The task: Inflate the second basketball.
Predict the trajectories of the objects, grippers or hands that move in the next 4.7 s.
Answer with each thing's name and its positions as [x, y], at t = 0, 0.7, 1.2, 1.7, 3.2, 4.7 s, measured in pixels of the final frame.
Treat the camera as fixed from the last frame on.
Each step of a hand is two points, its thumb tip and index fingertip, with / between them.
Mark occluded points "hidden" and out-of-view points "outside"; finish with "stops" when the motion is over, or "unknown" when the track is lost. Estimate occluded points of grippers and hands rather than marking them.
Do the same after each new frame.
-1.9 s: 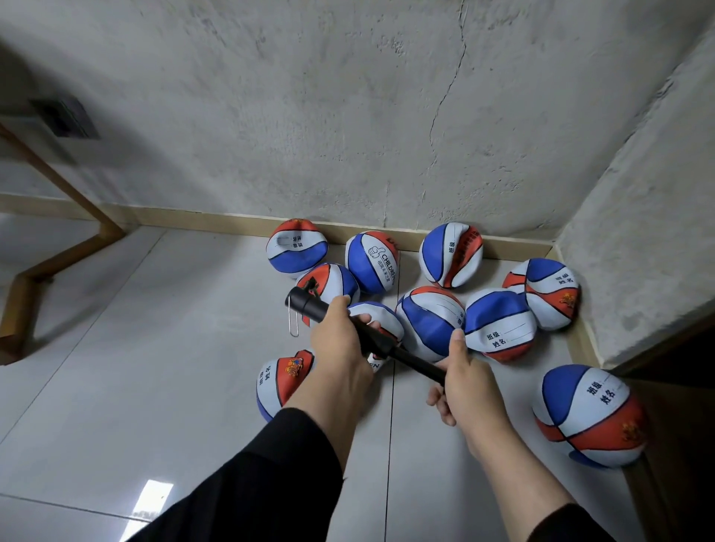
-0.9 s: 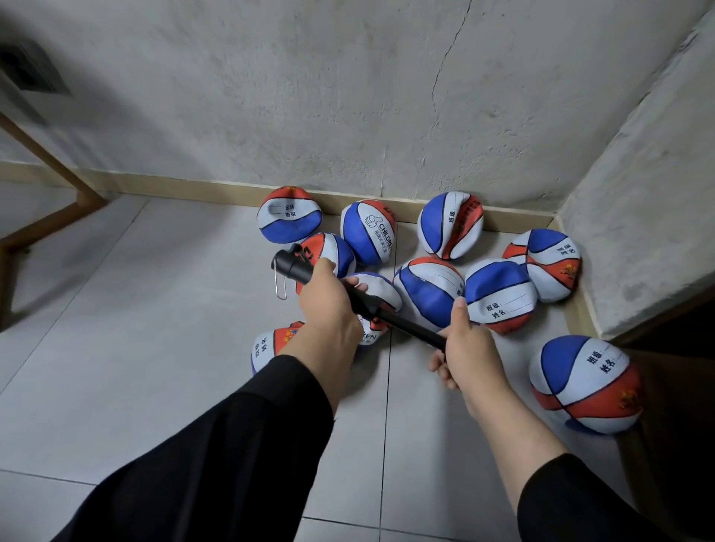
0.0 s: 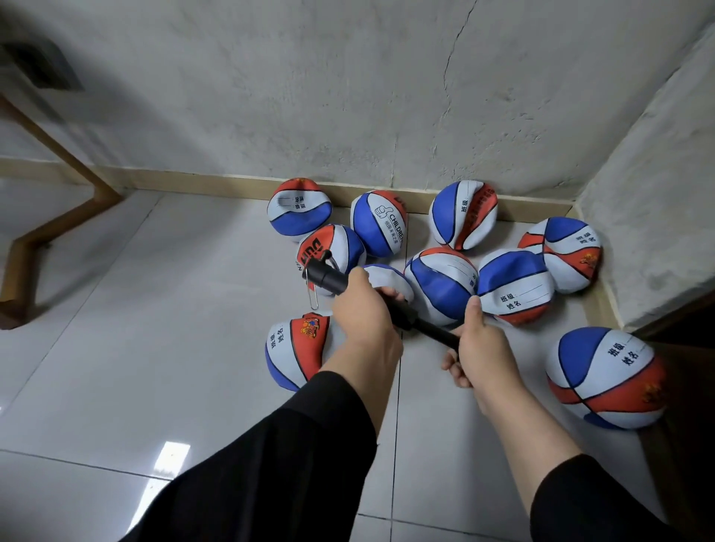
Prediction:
left hand: [370, 273]/[378, 283] [363, 270]/[370, 281] [388, 272]/[392, 280] [385, 277]/[395, 287] [391, 300]/[395, 299] [378, 282]/[376, 281]
right hand: [473, 298]/[445, 339] [476, 300]/[451, 341] [469, 288]/[442, 330] [456, 293]/[431, 331] [450, 304]/[424, 345] [447, 296]/[419, 338]

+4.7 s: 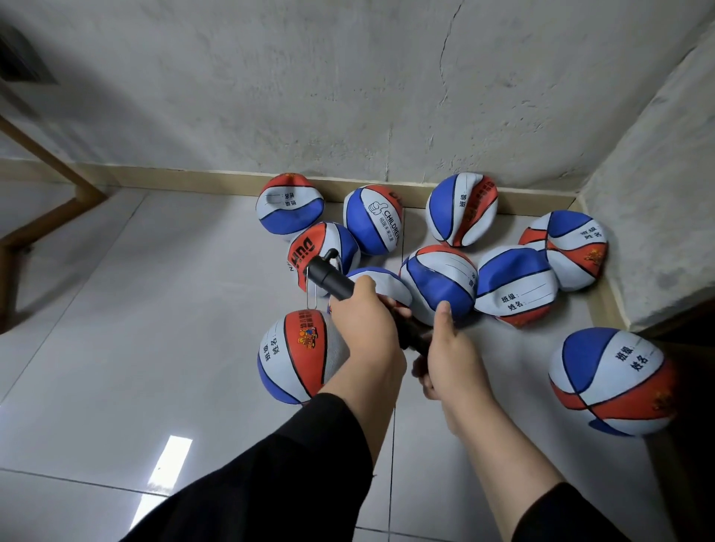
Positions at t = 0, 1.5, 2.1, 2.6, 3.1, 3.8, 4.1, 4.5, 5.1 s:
left hand: [370, 289]/[369, 286] [356, 284]/[355, 281] [330, 279]/[332, 281] [381, 297]/[389, 300] [339, 274]/[339, 275] [366, 273]/[366, 277] [331, 272]/[332, 275] [370, 287]/[372, 289] [337, 273]/[339, 276]
right hand: [445, 302]/[415, 347] [457, 310]/[425, 349] [484, 323]/[451, 360] [448, 297]/[411, 339] [483, 336]/[450, 373] [455, 304]/[417, 339] [474, 330]/[444, 368] [447, 310]/[411, 347] [476, 334]/[443, 372]

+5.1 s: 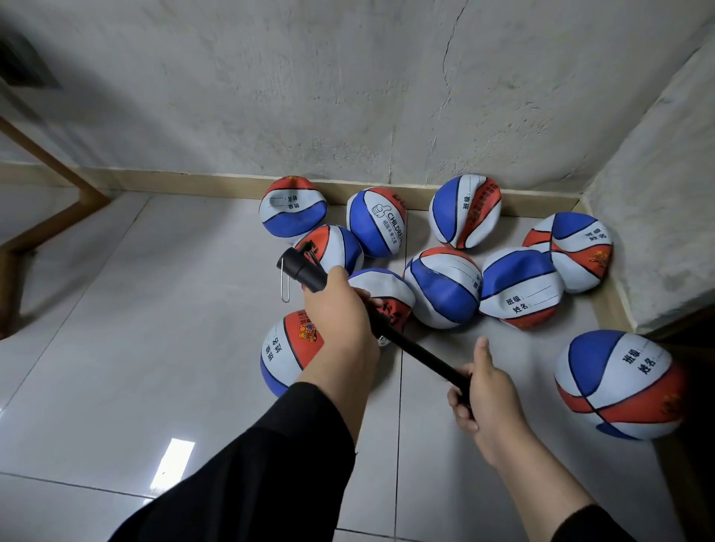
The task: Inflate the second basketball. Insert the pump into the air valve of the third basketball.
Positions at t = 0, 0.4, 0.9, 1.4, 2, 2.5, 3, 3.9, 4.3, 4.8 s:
black hand air pump: [372, 320] [377, 305] [369, 315] [380, 316] [383, 309] [390, 312] [331, 328] [310, 334] [346, 257] [422, 299]
red, white and blue basketball: [307, 356] [307, 356] [307, 356] [307, 356] [307, 356] [295, 362] [275, 377] [272, 383] [267, 385] [274, 385]
left hand: [342, 276]/[344, 279] [379, 288]/[380, 290] [341, 276]/[341, 279] [389, 304]/[397, 309] [379, 261]/[391, 281] [324, 356]/[308, 329] [298, 358]/[271, 327] [310, 402]/[284, 336] [301, 390]/[252, 334] [285, 368]/[228, 360]
right hand: [482, 337]/[449, 376] [451, 303]/[414, 342] [476, 322]/[443, 359] [451, 308]/[413, 341] [390, 339]/[391, 317] [369, 329]/[382, 340] [310, 345]/[327, 350] [304, 362]/[313, 358] [323, 294]/[329, 302] [374, 316]/[374, 325]

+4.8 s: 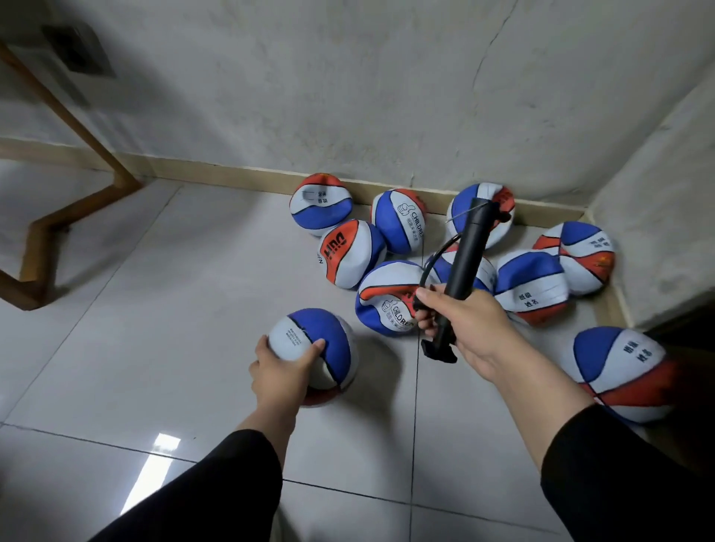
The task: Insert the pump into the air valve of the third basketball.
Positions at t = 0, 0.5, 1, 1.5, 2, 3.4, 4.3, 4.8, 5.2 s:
black hand air pump: [461, 277] [629, 295] [630, 333] [590, 288] [522, 260] outside outside outside outside
red, white and blue basketball: [312, 355] [491, 336] [532, 366] [527, 361] stops
red, white and blue basketball: [395, 298] [395, 298] [395, 298] [396, 295] [394, 298] [527, 150] [493, 182] [500, 175] [514, 178]
left hand: [325, 339]/[269, 332] [493, 310]/[447, 301] [539, 345]/[504, 333] [452, 284]/[432, 264] [433, 312]/[391, 259] outside/[489, 50] [495, 30]/[487, 135] [563, 49]/[472, 113] [542, 29]/[490, 125]
right hand: [418, 291]/[416, 299] [565, 298]/[560, 300] [581, 338]/[583, 346] [550, 296]/[550, 303] [484, 271]/[487, 273] outside outside outside outside

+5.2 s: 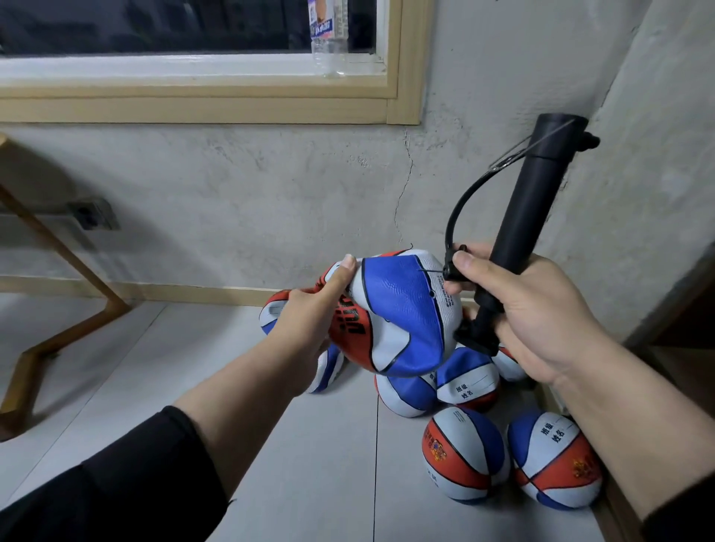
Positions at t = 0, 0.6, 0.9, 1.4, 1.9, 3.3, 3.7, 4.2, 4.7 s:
black hand air pump: [517, 235] [520, 238] [505, 250] [517, 230] [506, 229] [480, 243] [476, 242] [462, 256] [446, 272]
red, white and blue basketball: [390, 313] [410, 337] [404, 364] [394, 327] [386, 329] [382, 343] [378, 351] [378, 350] [379, 361]
left hand: [355, 255]/[356, 289] [401, 345]/[361, 309] [419, 361]/[393, 301] [397, 326]/[376, 273] [400, 322]/[375, 276] [409, 319]/[369, 298] [404, 312]/[364, 314] [377, 343]/[362, 327] [398, 333]/[368, 332]
right hand: [461, 260]/[449, 255] [463, 262]/[458, 262] [453, 275]/[447, 272] [460, 268]/[463, 259] [450, 268]/[454, 255] [433, 274]/[447, 276] [434, 277]/[449, 285] [428, 288]/[442, 292] [416, 301]/[431, 306]

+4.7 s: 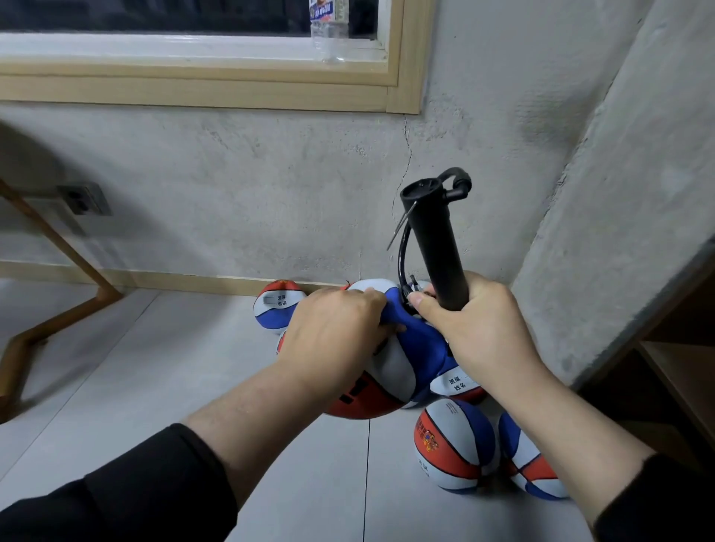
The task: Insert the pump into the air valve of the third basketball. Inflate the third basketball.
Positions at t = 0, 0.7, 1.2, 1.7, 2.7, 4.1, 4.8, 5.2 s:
black hand air pump: [444, 263] [387, 350] [374, 392] [351, 396] [339, 400] [325, 408] [325, 400] [338, 397]
red, white and blue basketball: [374, 349] [276, 419] [282, 427] [303, 435] stops
left hand: [393, 323]/[363, 322] [286, 394]/[289, 394] [295, 422]/[304, 410] [353, 378]/[356, 393] [330, 378]/[334, 381] [313, 380]/[311, 383] [313, 373]/[311, 377] [336, 377]/[334, 377]
right hand: [412, 291]/[427, 296] [376, 370]/[383, 372] [369, 394]/[367, 407] [360, 399]/[351, 404] [393, 402]/[381, 441] [397, 424]/[377, 458] [396, 420]/[378, 450] [388, 399]/[368, 430]

